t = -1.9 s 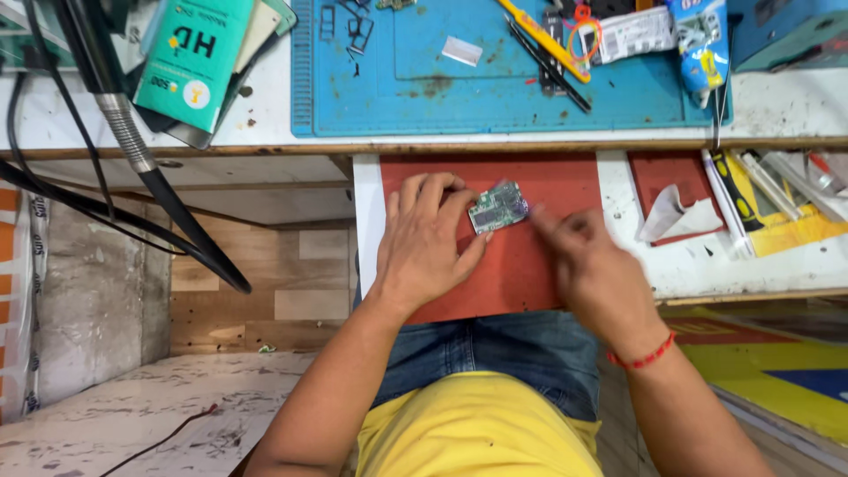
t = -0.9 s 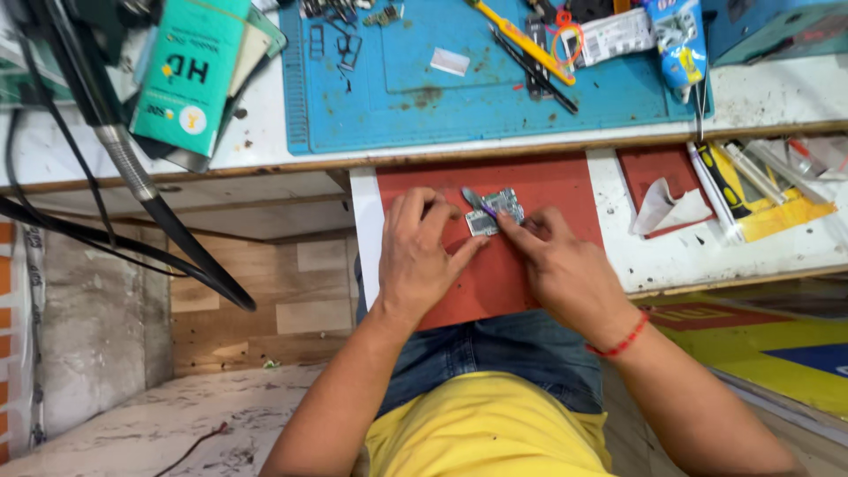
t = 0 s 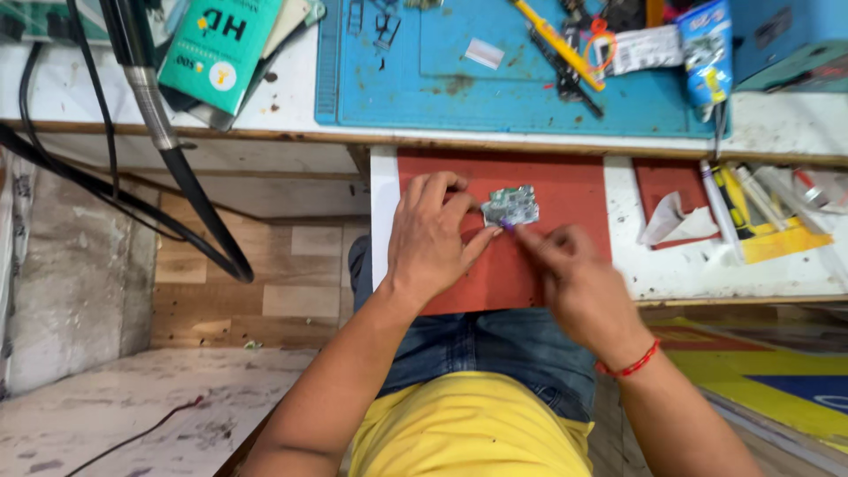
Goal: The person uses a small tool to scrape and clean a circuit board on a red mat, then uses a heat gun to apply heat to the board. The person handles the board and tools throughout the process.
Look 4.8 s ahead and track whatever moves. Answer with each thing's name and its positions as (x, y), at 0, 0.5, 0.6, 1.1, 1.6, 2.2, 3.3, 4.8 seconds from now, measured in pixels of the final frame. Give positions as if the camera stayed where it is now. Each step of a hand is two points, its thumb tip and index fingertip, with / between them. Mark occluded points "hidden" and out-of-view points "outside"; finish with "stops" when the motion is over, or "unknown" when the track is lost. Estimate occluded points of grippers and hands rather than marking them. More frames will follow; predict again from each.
purple toothbrush: (505, 225) (512, 226) (517, 215) (503, 231) (496, 225) (506, 233) (501, 224) (525, 197)
small green circuit board: (510, 207) (494, 213) (494, 217) (493, 212) (502, 214) (499, 212) stops
right hand: (548, 263)/(522, 224) (557, 275)/(528, 230) (554, 263)/(526, 225) (551, 271)/(515, 233) (535, 264)/(511, 229) (555, 275)/(522, 235) (554, 275)/(517, 232) (560, 246)/(537, 206)

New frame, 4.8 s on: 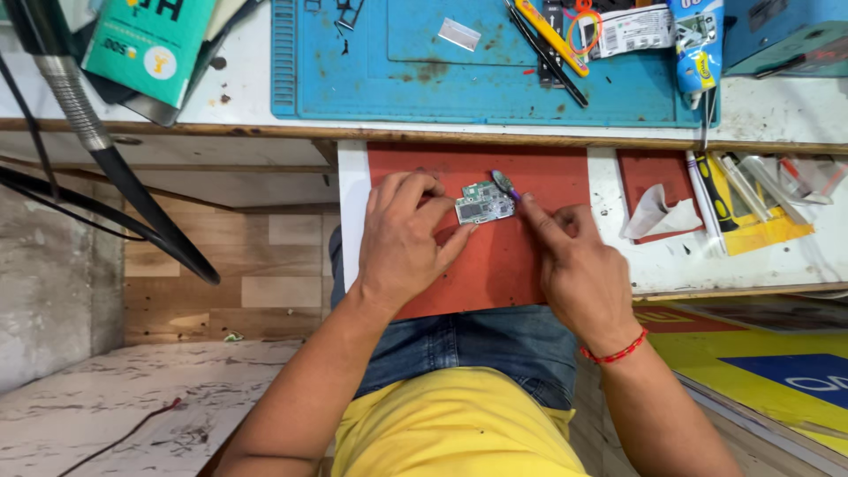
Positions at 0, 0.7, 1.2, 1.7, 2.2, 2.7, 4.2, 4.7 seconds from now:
purple toothbrush: (511, 192) (479, 219) (505, 216) (483, 225) (482, 216) (480, 226) (505, 197) (521, 194)
right hand: (548, 245)/(524, 202) (525, 267)/(492, 226) (551, 259)/(516, 215) (536, 269)/(498, 230) (526, 261)/(492, 220) (522, 263)/(494, 228) (543, 257)/(515, 201) (557, 249)/(528, 200)

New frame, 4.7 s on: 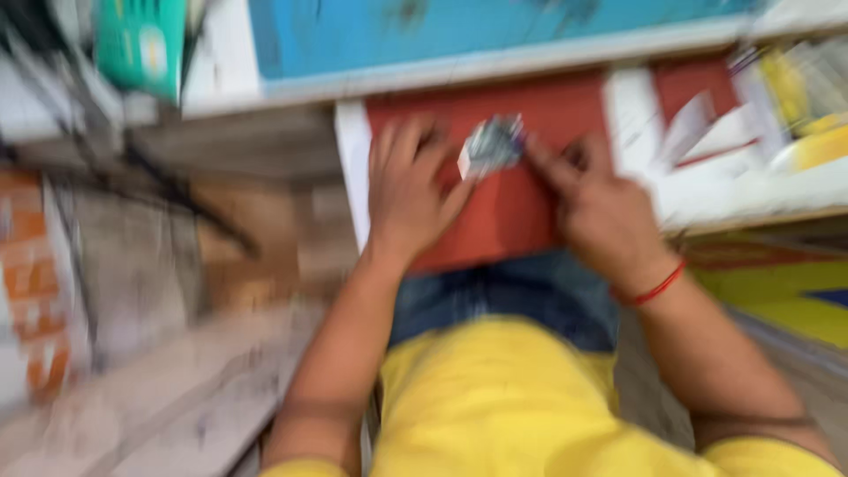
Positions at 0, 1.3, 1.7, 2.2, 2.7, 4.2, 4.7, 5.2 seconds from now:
purple toothbrush: (517, 136) (511, 135) (497, 157) (506, 140) (469, 141) (506, 123) (501, 129) (482, 126)
small green circuit board: (490, 147) (489, 146) (491, 144) (481, 149) (484, 148) (484, 146) (487, 137) (489, 122)
left hand: (475, 181)/(453, 149) (477, 179)/(458, 149) (473, 181)/(455, 154) (471, 180)/(455, 146) (471, 185)/(452, 144) (472, 171)/(455, 139) (474, 172)/(455, 136) (472, 156)/(453, 106)
right hand: (560, 192)/(525, 142) (553, 188)/(516, 146) (553, 194)/(515, 155) (550, 195)/(515, 156) (530, 202)/(487, 160) (555, 173)/(517, 135) (548, 180)/(507, 146) (530, 179)/(489, 131)

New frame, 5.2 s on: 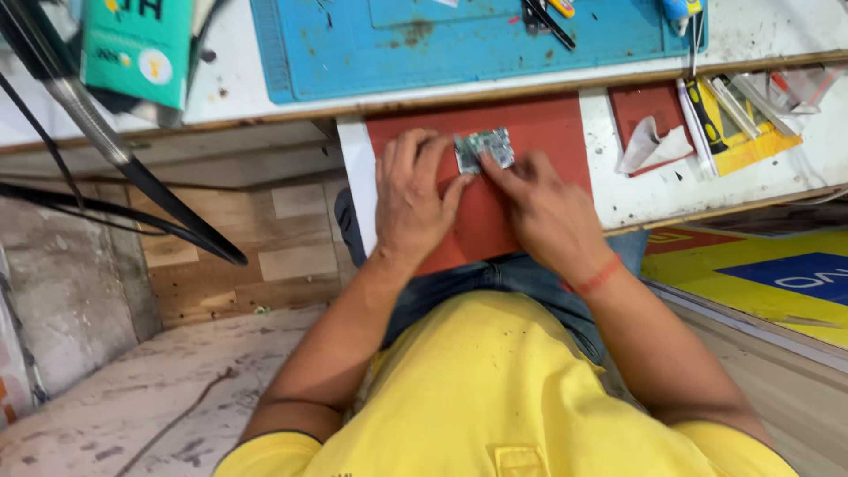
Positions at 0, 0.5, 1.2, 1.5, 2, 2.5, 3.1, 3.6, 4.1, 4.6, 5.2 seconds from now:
purple toothbrush: (477, 152) (482, 159) (486, 179) (485, 172) (485, 164) (491, 155) (477, 160) (492, 162) (514, 134) (492, 182) (491, 171)
small green circuit board: (484, 150) (476, 146) (480, 164) (482, 156) (483, 149) (484, 155) (484, 155) (486, 155) (482, 158) (487, 168) (483, 165)
left hand: (469, 180)/(451, 137) (462, 182)/(448, 144) (472, 196)/(446, 169) (474, 188)/(447, 165) (475, 188)/(450, 157) (471, 185)/(452, 162) (471, 185)/(447, 144) (471, 189)/(454, 162) (469, 187)/(456, 158) (476, 191)/(452, 145) (472, 191)/(451, 148)
right hand: (521, 198)/(483, 157) (529, 202)/(490, 168) (545, 200)/(502, 171) (549, 197)/(504, 161) (534, 188)/(493, 153) (537, 185)/(502, 149) (522, 198)/(483, 163) (533, 199)/(499, 166) (557, 180)/(524, 138) (539, 207)/(494, 173) (540, 197)/(498, 161)

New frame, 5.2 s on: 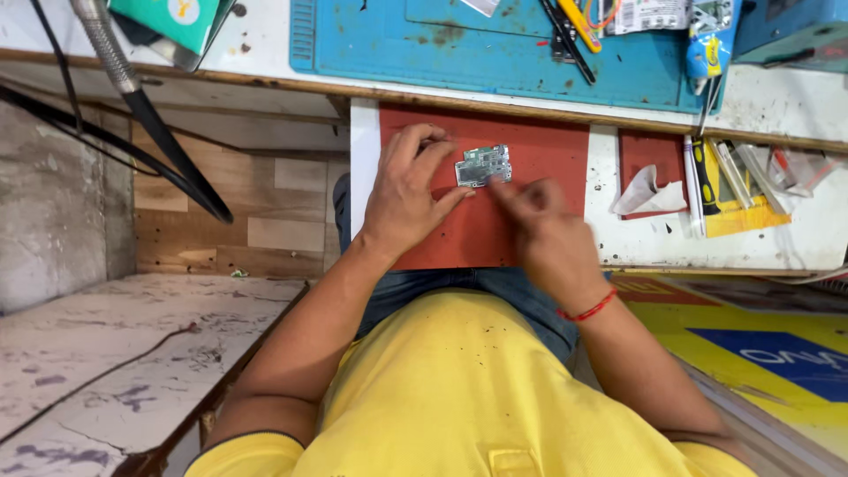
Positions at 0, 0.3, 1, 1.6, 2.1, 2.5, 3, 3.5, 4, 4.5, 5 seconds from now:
purple toothbrush: (489, 176) (506, 149) (504, 156) (497, 173) (494, 167) (494, 166) (494, 149) (504, 161) (483, 141) (487, 179) (481, 178)
left hand: (466, 191)/(455, 143) (462, 193)/(459, 151) (465, 192)/(455, 161) stops

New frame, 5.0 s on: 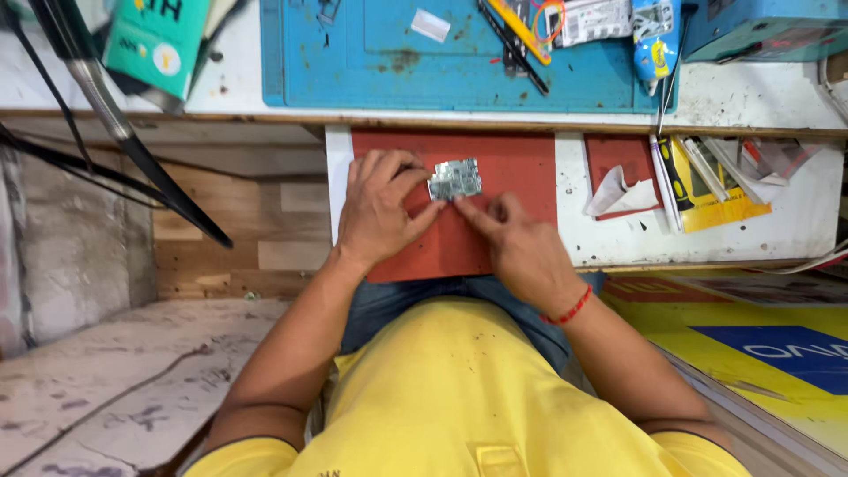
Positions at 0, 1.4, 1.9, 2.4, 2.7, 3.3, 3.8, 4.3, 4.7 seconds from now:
purple toothbrush: (454, 196) (486, 159) (478, 162) (592, 20) (637, 13) (784, 100) (468, 187) (456, 196) (480, 161)
white tube with barcode label: (592, 21) (592, 21) (592, 21) (592, 21) outside (780, 103) stops
right hand: (500, 234)/(463, 198) (521, 206)/(496, 163) (511, 206)/(486, 167) (604, 65)/(598, 10) (616, 5)/outside (771, 139)/(782, 105) (512, 225)/(492, 192) (502, 222)/(476, 185) (508, 217)/(481, 177)

